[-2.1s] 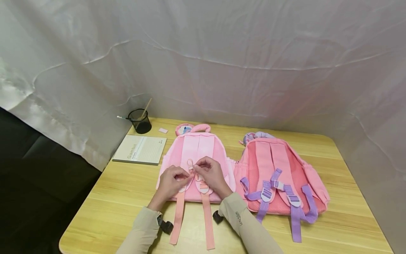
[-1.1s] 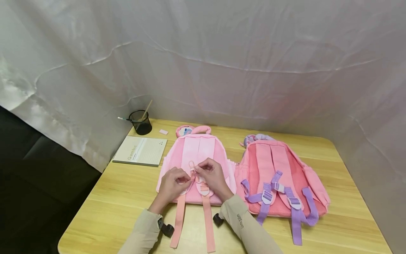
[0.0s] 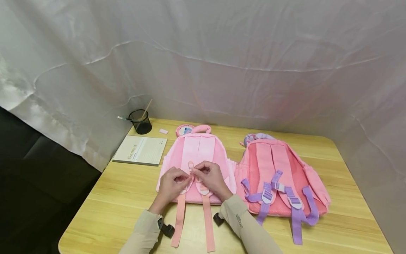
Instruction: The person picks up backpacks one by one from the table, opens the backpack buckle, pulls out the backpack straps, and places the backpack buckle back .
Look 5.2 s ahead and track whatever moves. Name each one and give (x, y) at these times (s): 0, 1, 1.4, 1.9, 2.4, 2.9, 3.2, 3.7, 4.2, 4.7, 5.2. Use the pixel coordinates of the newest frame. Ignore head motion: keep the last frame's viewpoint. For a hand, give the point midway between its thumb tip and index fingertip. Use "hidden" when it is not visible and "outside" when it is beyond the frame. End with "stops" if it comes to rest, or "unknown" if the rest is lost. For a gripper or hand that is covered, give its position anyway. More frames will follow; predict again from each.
peach backpack chest strap with buckle: (192, 170) (195, 168) (195, 168) (196, 167) (196, 167) (199, 167) (201, 167) (205, 168) stops
right hand: (194, 171) (201, 162) (202, 160) (202, 159) (202, 158) (205, 155) (209, 156) (216, 160) (216, 163) stops

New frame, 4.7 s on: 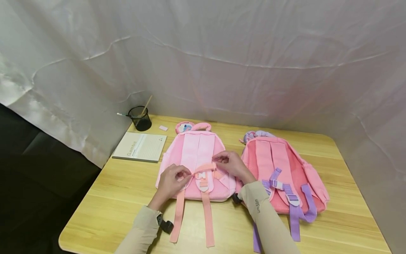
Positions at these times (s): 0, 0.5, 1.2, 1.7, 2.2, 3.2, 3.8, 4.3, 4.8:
right hand: (215, 161) (215, 161) (216, 160) (216, 160) (216, 160) (216, 158) (271, 156) (280, 184) (275, 184)

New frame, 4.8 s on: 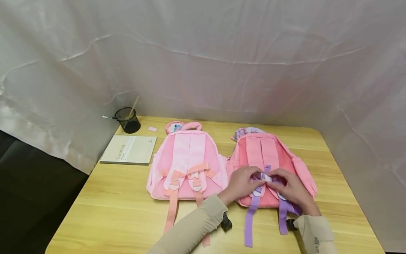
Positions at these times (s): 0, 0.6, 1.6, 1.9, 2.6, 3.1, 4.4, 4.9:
left hand: (265, 178) (265, 179) (265, 178) (263, 176) (261, 176) stops
right hand: (267, 180) (268, 182) (271, 181) (272, 174) (266, 176) (265, 177) (270, 171) (267, 171)

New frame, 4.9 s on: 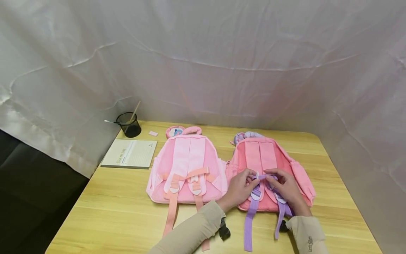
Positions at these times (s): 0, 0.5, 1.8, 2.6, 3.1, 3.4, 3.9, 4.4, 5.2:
left hand: (259, 178) (259, 178) (261, 180) (261, 179) (260, 179) (261, 179) (259, 179) (262, 183) (263, 186)

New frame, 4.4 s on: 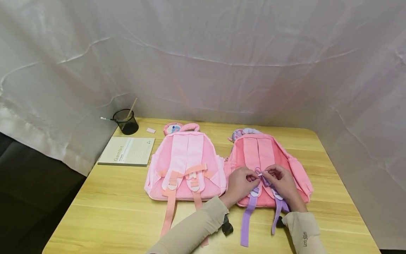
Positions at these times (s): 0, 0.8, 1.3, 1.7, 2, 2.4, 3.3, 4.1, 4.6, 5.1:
left hand: (260, 179) (261, 182) (261, 184) (262, 183) (261, 183) (261, 185) (260, 173) (260, 175) (257, 173) (255, 170)

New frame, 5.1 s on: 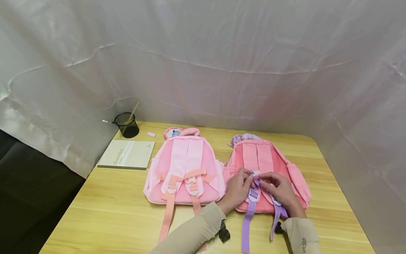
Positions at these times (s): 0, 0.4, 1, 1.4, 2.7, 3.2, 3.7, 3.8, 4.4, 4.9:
purple backpack chest strap with buckle: (256, 175) (257, 175) (259, 177) (257, 176) (259, 178) (259, 178) (260, 178) (260, 177) (260, 178) (263, 178)
left hand: (254, 175) (255, 176) (257, 179) (257, 178) (258, 180) (259, 183) (261, 186) (262, 186) (260, 185) (260, 189)

